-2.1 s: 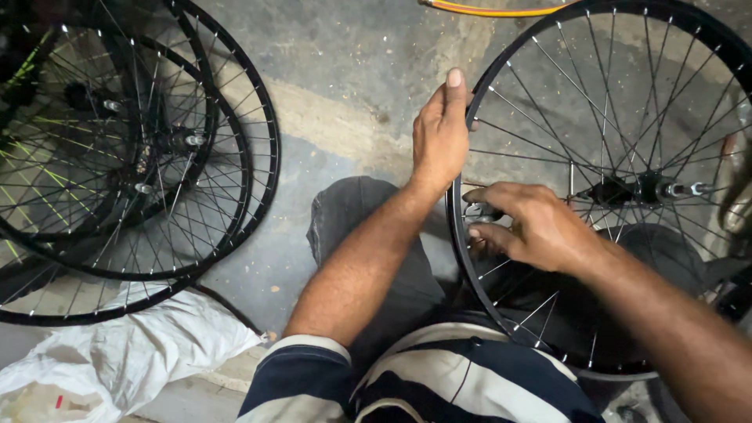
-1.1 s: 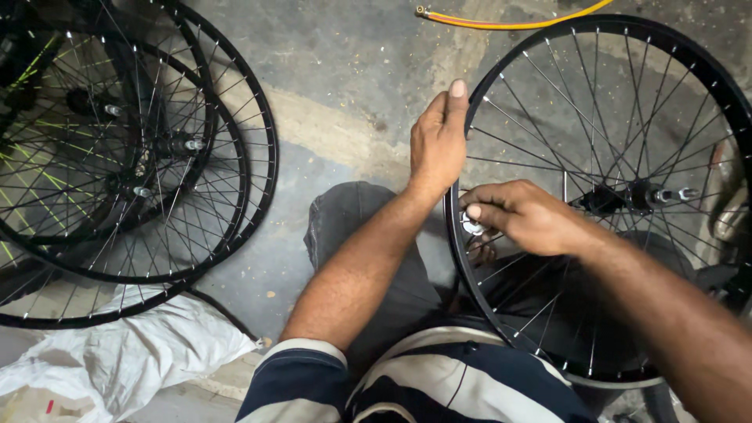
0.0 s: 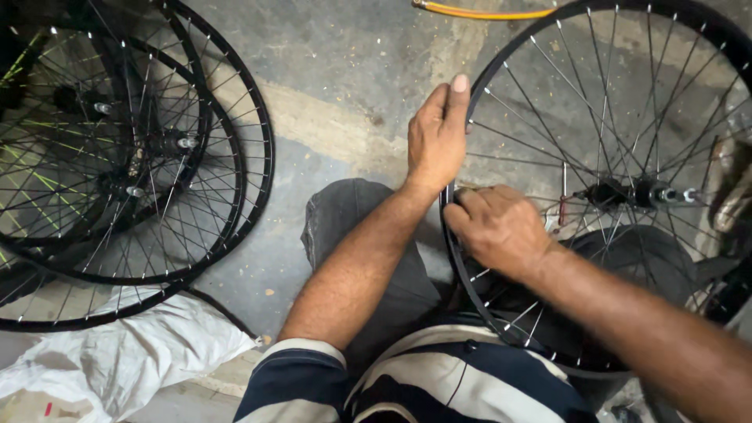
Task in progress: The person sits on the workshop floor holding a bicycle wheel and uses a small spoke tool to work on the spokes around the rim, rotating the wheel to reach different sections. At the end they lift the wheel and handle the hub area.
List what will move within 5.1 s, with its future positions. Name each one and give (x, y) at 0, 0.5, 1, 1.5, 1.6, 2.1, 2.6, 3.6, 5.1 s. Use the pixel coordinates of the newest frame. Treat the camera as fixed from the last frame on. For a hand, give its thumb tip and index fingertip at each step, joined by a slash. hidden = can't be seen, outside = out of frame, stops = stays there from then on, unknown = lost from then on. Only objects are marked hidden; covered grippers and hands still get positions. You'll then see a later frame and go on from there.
black spoked bicycle wheel: (613, 192) (620, 192) (620, 192) (628, 188) (628, 191) (622, 184) (613, 183) (620, 181) (615, 187)
small round metal spoke wrench: (457, 197) (463, 217) (505, 211) (556, 190) (553, 187) (502, 193) (463, 196) (463, 202) (451, 202)
left hand: (462, 81)/(465, 110) (461, 80)/(463, 109) (475, 92)/(463, 114) (465, 172)/(444, 144) (461, 185)/(440, 155) (482, 108)/(472, 70) (481, 104)/(470, 69) (481, 99)/(471, 73) (474, 100)/(466, 76)
right hand: (462, 227)/(464, 221) (463, 243)/(464, 227) (505, 230)/(503, 196) (552, 201)/(573, 182) (551, 200)/(570, 180) (497, 210)/(505, 194) (463, 193)/(467, 195) (468, 213)/(456, 198) (457, 208)/(469, 202)

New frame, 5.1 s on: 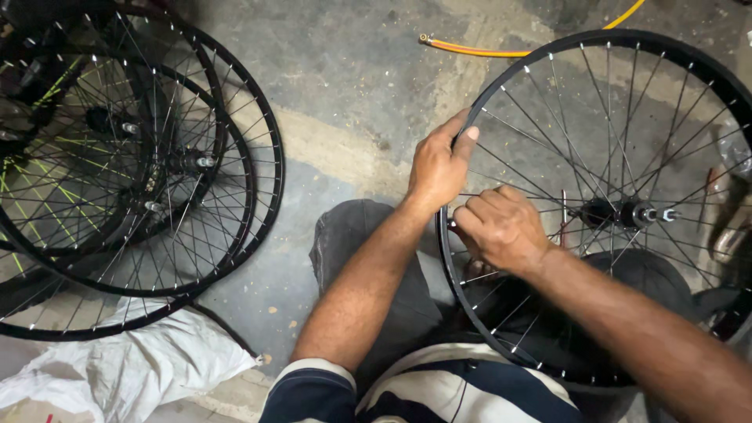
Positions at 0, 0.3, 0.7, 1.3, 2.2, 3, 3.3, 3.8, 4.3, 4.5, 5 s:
black spoked bicycle wheel: (607, 213) (610, 213) (610, 214) (615, 214) (591, 208) (602, 201) (603, 198) (598, 217) (591, 209) (590, 211) (598, 212)
small round metal spoke wrench: (454, 223) (457, 223) (461, 223) (490, 217) (453, 233) (449, 219) (447, 215) (446, 229) (448, 230) (448, 231) (452, 238)
left hand: (475, 130)/(468, 108) (476, 130)/(470, 108) (478, 133)/(471, 111) (473, 151)/(459, 126) (461, 136)/(452, 102) (456, 120)/(451, 94) (455, 118)/(449, 96) (455, 124)/(449, 103) (458, 128)/(452, 101) stops
right hand: (458, 230)/(470, 223) (470, 239)/(468, 223) (470, 227)/(467, 218) (503, 224)/(499, 210) (456, 228)/(449, 216) (441, 253)/(431, 229) (454, 239)/(459, 222) (448, 245)/(449, 240) (449, 246)/(449, 230) (460, 240)/(452, 222) (454, 253)/(456, 235)

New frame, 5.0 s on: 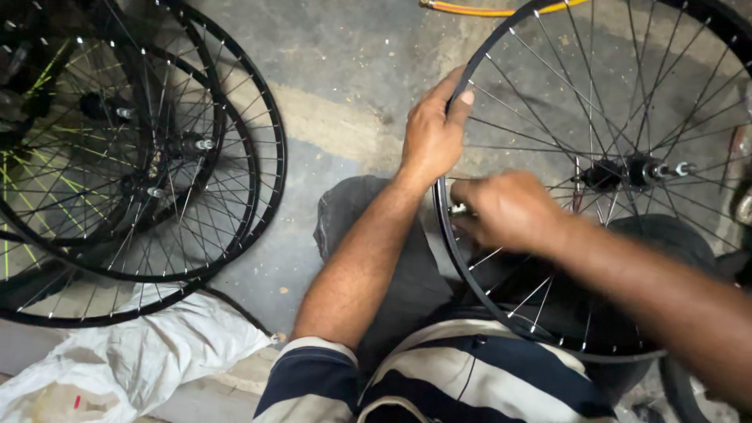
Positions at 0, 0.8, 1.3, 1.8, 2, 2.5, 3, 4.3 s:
small round metal spoke wrench: (459, 209) (456, 204) (462, 207) (498, 247) (479, 265) (476, 260) (477, 262) (515, 259)
left hand: (466, 96)/(461, 67) (466, 96)/(461, 66) (467, 95)/(461, 66) (469, 95)/(464, 68) (471, 96)/(464, 68) (470, 98)/(463, 71) (471, 99)/(465, 72) (450, 66)/(448, 73)
right hand: (462, 224)/(463, 206) (465, 221)/(470, 198) (463, 216)/(462, 197) (503, 270)/(499, 250) (487, 277)/(477, 260) (478, 284)/(465, 268) (477, 279)/(468, 269) (523, 285)/(517, 262)

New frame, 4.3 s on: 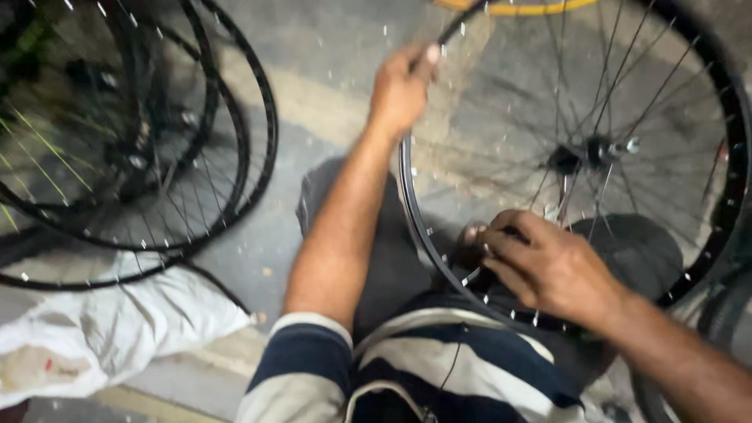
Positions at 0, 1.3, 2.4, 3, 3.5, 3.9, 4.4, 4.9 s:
black spoked bicycle wheel: (576, 157) (570, 161) (571, 167) (574, 170) (587, 166) (622, 182) (620, 186) (596, 172)
small round metal spoke wrench: (483, 241) (473, 278) (470, 283) (480, 286) (526, 248) (573, 129) (536, 139) (475, 217)
left hand: (435, 52)/(434, 60) (434, 57)/(436, 53) (432, 64)/(429, 75) (430, 68)/(431, 86) (427, 72)/(432, 77) (438, 173)/(433, 151) (424, 79)/(424, 74) (454, 90)/(449, 87)
right hand: (489, 267)/(485, 244) (485, 293)/(463, 267) (478, 292)/(473, 274) (485, 301)/(479, 282) (531, 260)/(516, 240) (558, 139)/(583, 124) (527, 158)/(547, 141) (475, 239)/(483, 220)

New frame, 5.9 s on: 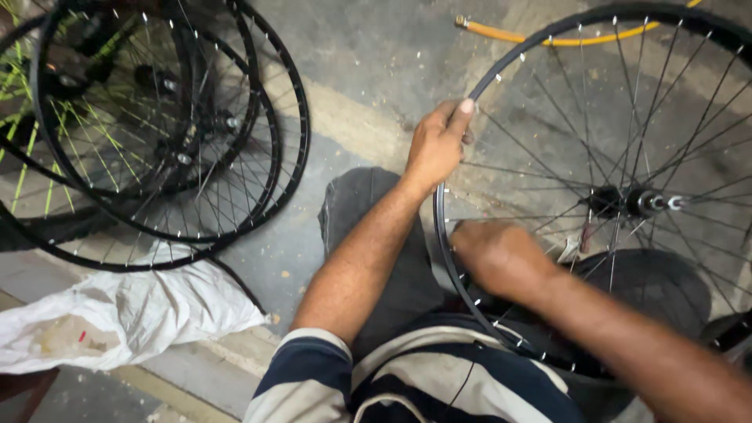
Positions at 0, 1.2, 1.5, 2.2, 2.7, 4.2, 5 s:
black spoked bicycle wheel: (615, 201) (618, 202) (618, 202) (617, 205) (613, 207) (707, 185) (558, 185)
small round metal spoke wrench: hidden (457, 189) (455, 184) hidden hidden outside hidden
left hand: (469, 103)/(471, 115) (454, 102)/(471, 114) (453, 100)/(468, 115) (453, 102)/(465, 125) (453, 107)/(461, 122) (498, 124)/(493, 58) (565, 209)/(547, 168)
right hand: (461, 263)/(463, 250) (458, 208)/(464, 194) (456, 185)/(455, 186) (448, 207)/(448, 197) (447, 204)/(454, 189) outside (571, 166)/(568, 173)

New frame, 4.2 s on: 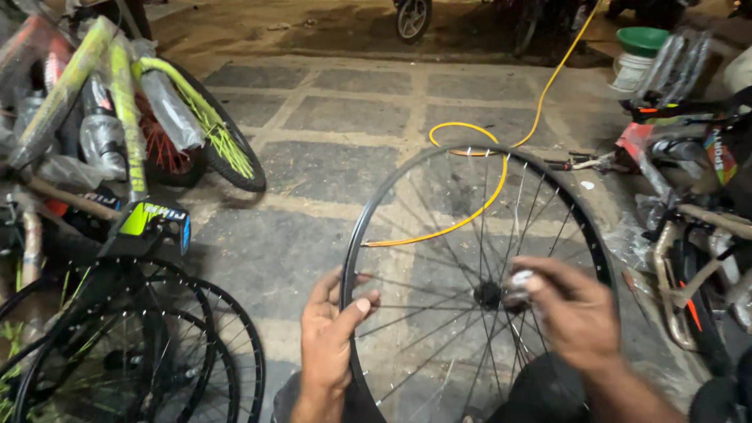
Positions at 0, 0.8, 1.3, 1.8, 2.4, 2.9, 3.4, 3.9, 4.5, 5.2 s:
black spoked bicycle wheel: (485, 296) (441, 330) (429, 335) (438, 323) (438, 331) (438, 330) (437, 329) (443, 297) (445, 296) (438, 295)
small round metal spoke wrench: (519, 283) hidden hidden hidden hidden hidden hidden (549, 344) hidden hidden
left hand: (362, 305)/(348, 273) (454, 346)/(429, 322) (409, 314)/(406, 316) (414, 302)/(406, 313) (413, 313)/(412, 325) (413, 309)/(413, 322) (415, 299)/(401, 308) (437, 283)/(431, 258) (436, 268)/(437, 248) (428, 278)/(424, 258)
right hand: (528, 284)/(519, 264) (464, 315)/(467, 321) (441, 321)/(437, 336) (456, 309)/(449, 315) (451, 321)/(446, 324) (450, 325)/(445, 323) (449, 315)/(446, 324) (528, 333)/(531, 329) outside outside

